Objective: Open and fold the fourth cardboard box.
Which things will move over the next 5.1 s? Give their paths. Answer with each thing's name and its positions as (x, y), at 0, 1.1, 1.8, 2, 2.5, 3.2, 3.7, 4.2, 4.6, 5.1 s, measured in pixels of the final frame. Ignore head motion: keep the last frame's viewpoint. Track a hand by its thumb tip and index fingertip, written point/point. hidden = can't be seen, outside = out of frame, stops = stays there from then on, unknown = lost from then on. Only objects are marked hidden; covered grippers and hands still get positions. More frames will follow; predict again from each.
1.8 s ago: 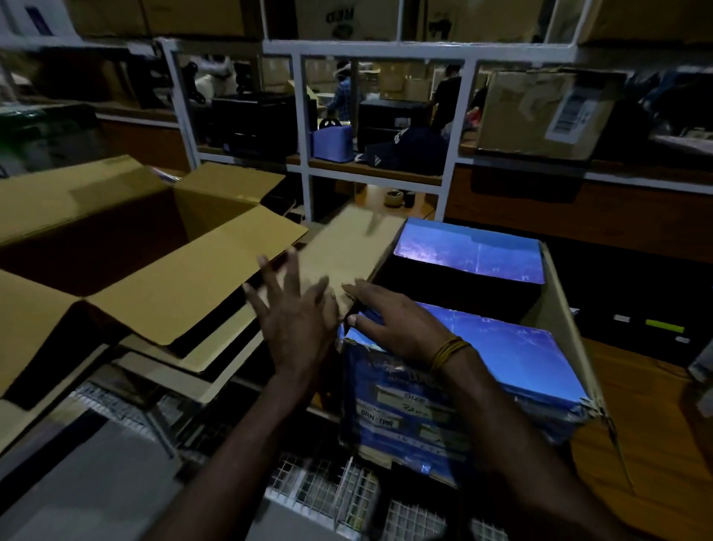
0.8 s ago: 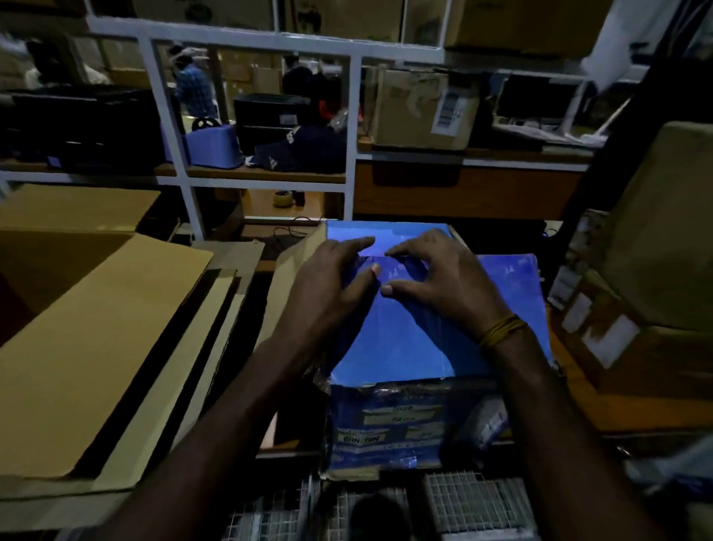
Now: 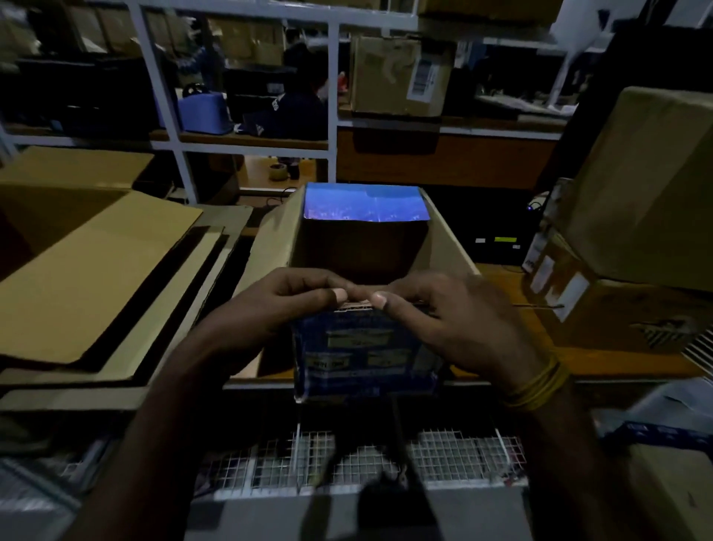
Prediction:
blue printed cardboard box: (365, 290) (375, 283) (368, 273) (367, 272) (360, 253) (360, 277) (366, 291) (381, 302) (378, 305) (375, 303)
left hand: (339, 293)/(360, 297) (357, 309)/(353, 285) (362, 251)/(355, 213) (366, 233)/(358, 189) (348, 198)/(343, 157) (326, 203)/(330, 176) (327, 227)/(324, 199) (353, 282)/(331, 261) (359, 336)/(340, 300) (366, 330)/(347, 301)
right hand: (379, 290)/(375, 295) (397, 311)/(393, 292) (372, 260)/(377, 214) (375, 240)/(378, 188) (381, 207)/(378, 168) (406, 209)/(392, 180) (407, 232)/(409, 204) (432, 281)/(445, 260) (430, 329)/(454, 301) (417, 327)/(439, 305)

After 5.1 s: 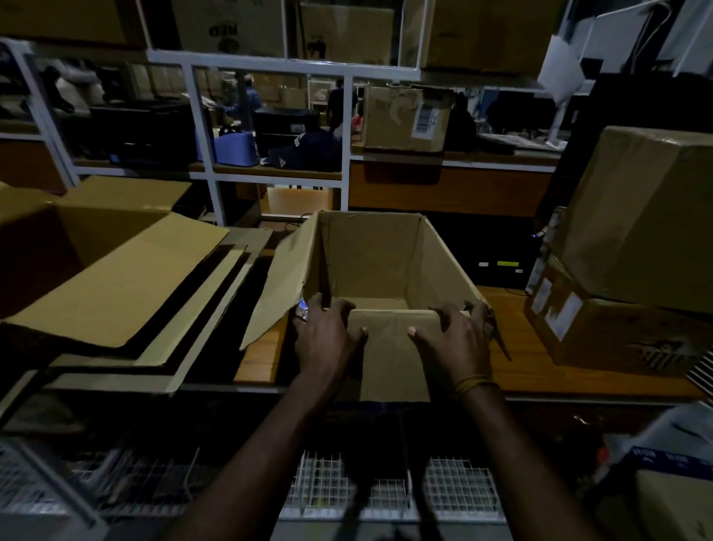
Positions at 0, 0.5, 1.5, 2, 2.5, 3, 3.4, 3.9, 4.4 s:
blue printed cardboard box: (373, 307) (369, 312) outside outside outside outside outside outside outside
left hand: (365, 329)/(349, 304) (344, 326)/(338, 310) outside outside outside outside outside outside outside
right hand: (410, 329)/(430, 311) (399, 330)/(422, 320) outside outside outside outside outside outside outside

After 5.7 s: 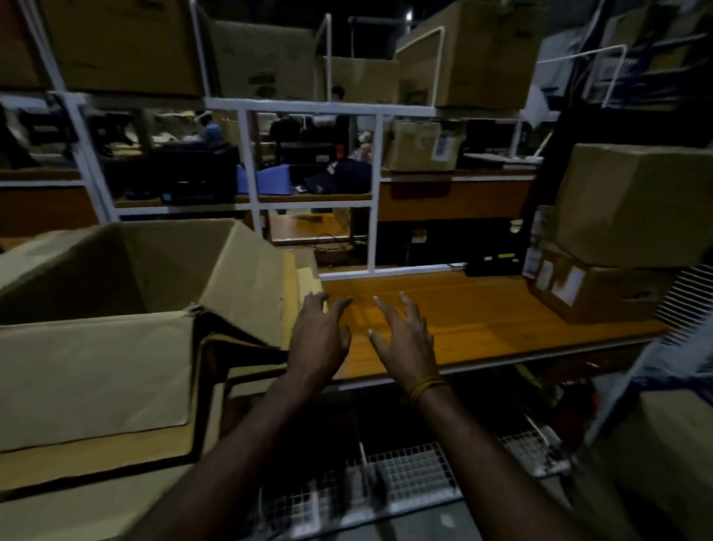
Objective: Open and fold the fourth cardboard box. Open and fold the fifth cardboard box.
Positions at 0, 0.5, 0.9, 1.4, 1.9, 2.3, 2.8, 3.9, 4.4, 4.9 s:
plain brown cardboard box with white label: (635, 206) (635, 206) (635, 206) (635, 206) (627, 205) (630, 209) (628, 213) hidden hidden (534, 238)
left hand: (345, 326)/(345, 295) (535, 345)/(534, 311) (587, 327)/(585, 294) (591, 265)/(590, 240) (612, 168)/(606, 143) (604, 162)/(597, 143) (597, 199)/(587, 173) unknown
right hand: (372, 328)/(379, 294) (555, 351)/(565, 321) (605, 335)/(619, 307) (604, 266)/(620, 244) (617, 172)/(652, 145) (636, 171)/(654, 151) (630, 220)/(670, 203) unknown

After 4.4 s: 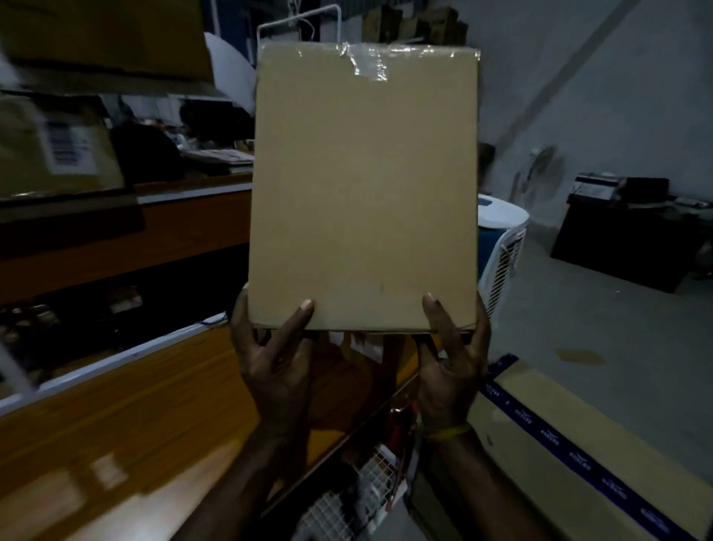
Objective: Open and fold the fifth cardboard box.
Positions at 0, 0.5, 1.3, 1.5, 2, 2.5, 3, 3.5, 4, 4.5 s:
plain brown cardboard box with white label: hidden (217, 351) (139, 458) (147, 436) (111, 424) outside (101, 537) (95, 463) (84, 460) (75, 459)

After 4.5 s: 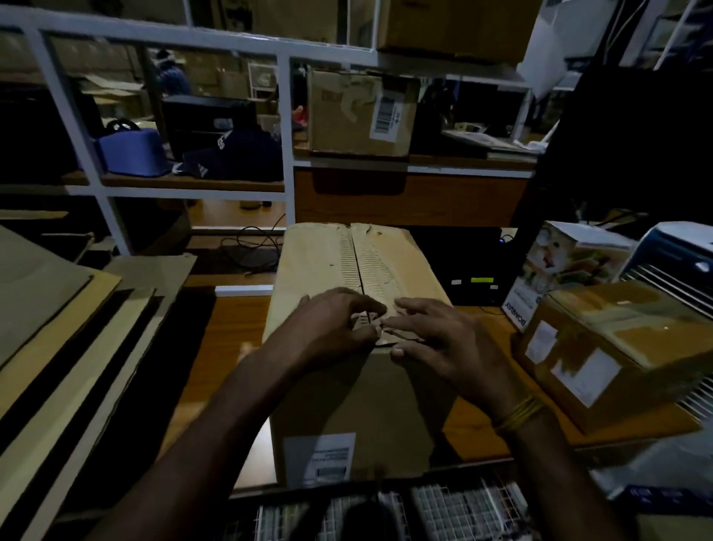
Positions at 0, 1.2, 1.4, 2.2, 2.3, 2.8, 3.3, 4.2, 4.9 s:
plain brown cardboard box with white label: (356, 351) (371, 352) (376, 356) (366, 357) (360, 356) (358, 350) (372, 377) (374, 365) (370, 343)
left hand: (379, 327)/(387, 301) (451, 323)/(459, 304) (420, 329)/(418, 305) (326, 332)/(289, 317) (320, 329)/(296, 303) (336, 296)/(349, 243) (371, 279)/(365, 273) (348, 372)/(355, 332) (361, 321)/(349, 275)
right hand: (396, 341)/(386, 311) (483, 339)/(473, 328) (465, 337)/(455, 321) (358, 321)/(355, 314) (349, 319)/(351, 313) (362, 280)/(379, 246) (426, 270)/(419, 280) (411, 374)/(403, 343) (373, 317)/(379, 269)

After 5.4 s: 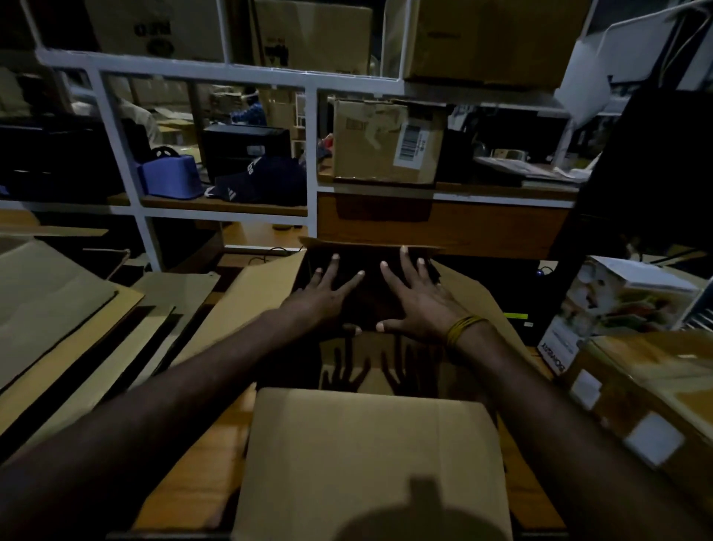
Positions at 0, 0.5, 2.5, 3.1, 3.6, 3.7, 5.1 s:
plain brown cardboard box with white label: (373, 374) (370, 346) (391, 418) (386, 426) (348, 429) (330, 436) hidden
left hand: (356, 327)/(360, 266) (353, 283)/(356, 232) (352, 417)/(331, 382) (348, 452)/(327, 392) (316, 450)/(298, 401) (293, 455)/(278, 406) unknown
right hand: (380, 323)/(384, 259) (388, 289)/(383, 241) (429, 430)/(448, 374) (413, 467)/(447, 410) (376, 468)/(414, 424) (358, 472)/(396, 433) unknown

